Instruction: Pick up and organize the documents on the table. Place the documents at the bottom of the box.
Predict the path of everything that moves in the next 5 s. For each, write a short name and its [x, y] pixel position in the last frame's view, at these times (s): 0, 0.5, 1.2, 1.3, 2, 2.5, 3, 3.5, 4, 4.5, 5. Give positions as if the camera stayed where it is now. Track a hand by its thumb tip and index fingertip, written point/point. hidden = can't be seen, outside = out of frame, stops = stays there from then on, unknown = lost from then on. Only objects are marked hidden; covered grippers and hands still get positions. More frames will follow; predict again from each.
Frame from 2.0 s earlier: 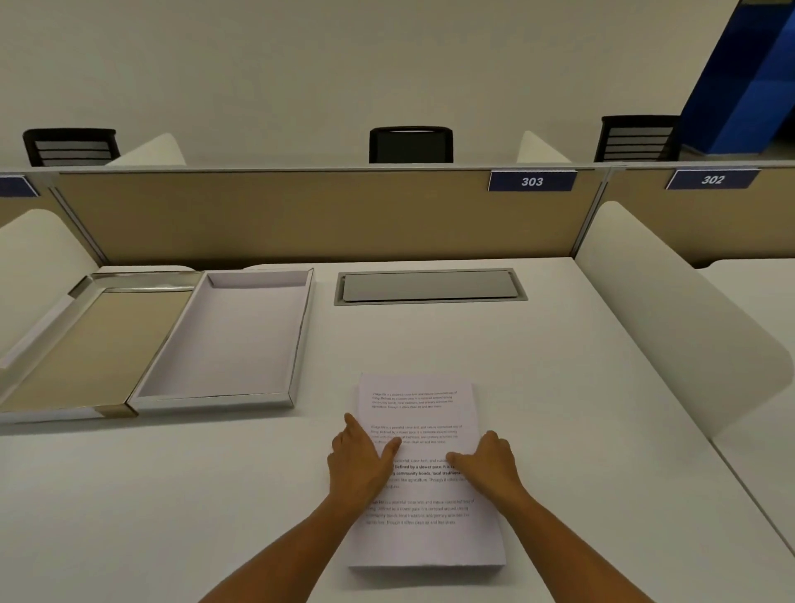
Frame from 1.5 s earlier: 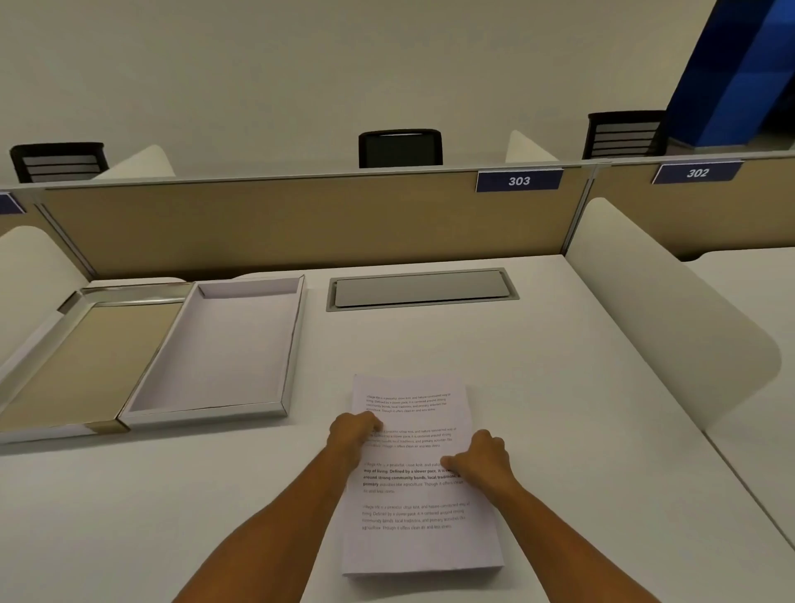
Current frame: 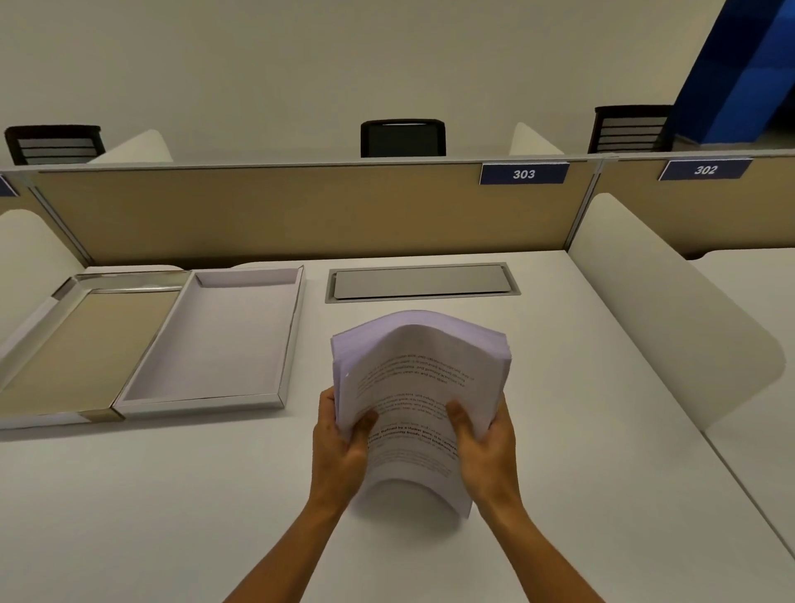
stack of printed documents: [415, 413] [409, 427] [408, 433] [410, 423] [408, 425] [380, 437] [256, 362] [227, 315] [234, 331] [234, 332] [222, 331]
left hand: [374, 413]/[357, 384] [360, 435]/[341, 399] [355, 446]/[343, 415] [355, 441]/[346, 412] [347, 449]/[346, 423] [326, 451]/[323, 439] [202, 362]/[207, 359] [187, 315]/[191, 314] [196, 332]/[197, 333] [195, 331]/[188, 333] [167, 321]/[161, 315]
right hand: [452, 400]/[466, 376] [452, 442]/[464, 404] [465, 441]/[469, 409] [465, 434]/[464, 408] [466, 443]/[457, 420] [429, 422]/[422, 423] [298, 343]/[300, 348] [263, 297]/[265, 304] [267, 318]/[270, 324] [264, 327]/[279, 323] [242, 333]/[266, 313]

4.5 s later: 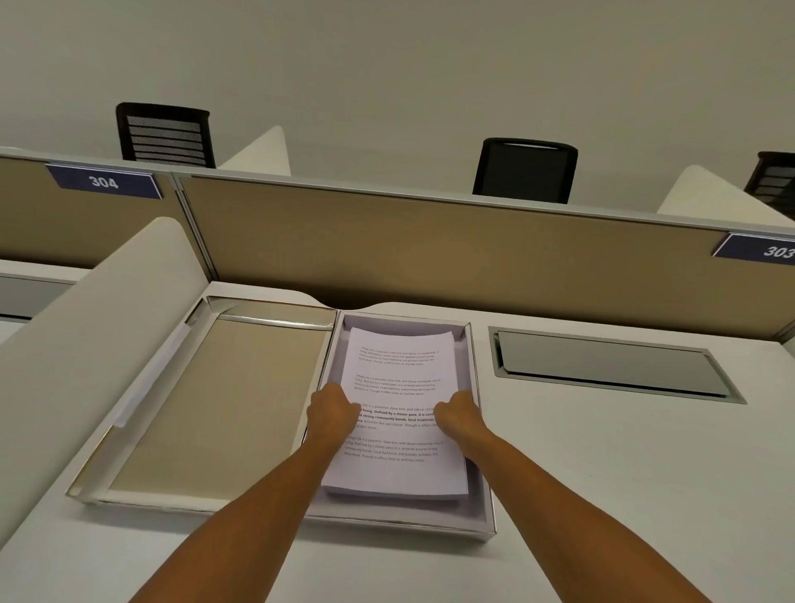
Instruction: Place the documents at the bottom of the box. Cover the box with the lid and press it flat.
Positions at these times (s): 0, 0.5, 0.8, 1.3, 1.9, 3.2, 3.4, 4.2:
gold and brown box lid: [217, 404] [217, 404] [217, 404] [225, 405] [202, 376] [369, 388] [366, 388] [394, 389]
left hand: [359, 404]/[346, 401] [341, 396]/[330, 382] [235, 430]/[195, 418] [207, 512]/[176, 524] [198, 453]/[136, 444] [297, 439]/[262, 421] [283, 433]/[279, 449] [302, 417]/[299, 407]
right hand: [440, 409]/[449, 401] [424, 420]/[445, 392] [402, 423]/[412, 394] [391, 425]/[401, 392] [385, 409]/[397, 369] [429, 371]/[444, 380] [431, 389]/[444, 389] [471, 403]/[481, 409]

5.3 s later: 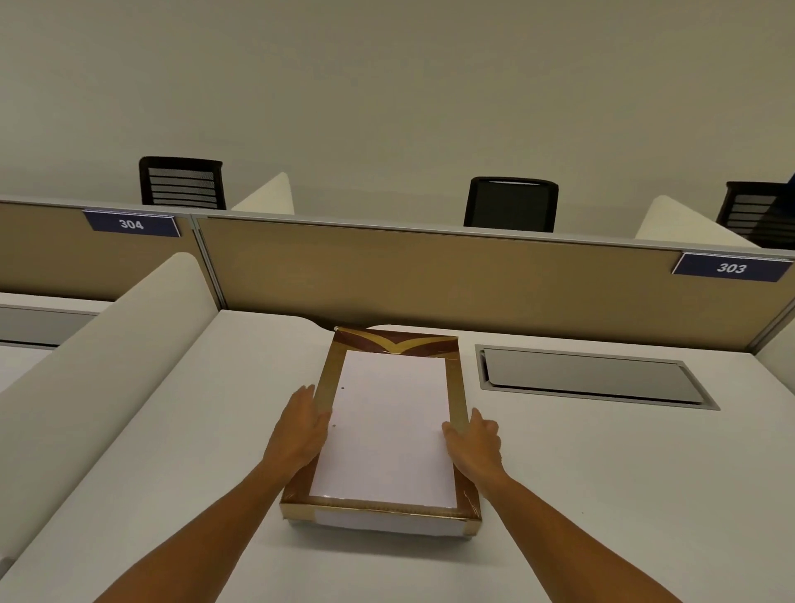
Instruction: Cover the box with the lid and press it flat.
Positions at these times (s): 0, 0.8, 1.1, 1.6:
left hand: [333, 406]/[314, 384] [375, 396]/[360, 366] [373, 399]/[361, 370] [375, 404]/[360, 373]
right hand: [442, 418]/[467, 408] [403, 406]/[433, 376] [404, 412]/[433, 379] [404, 413]/[433, 380]

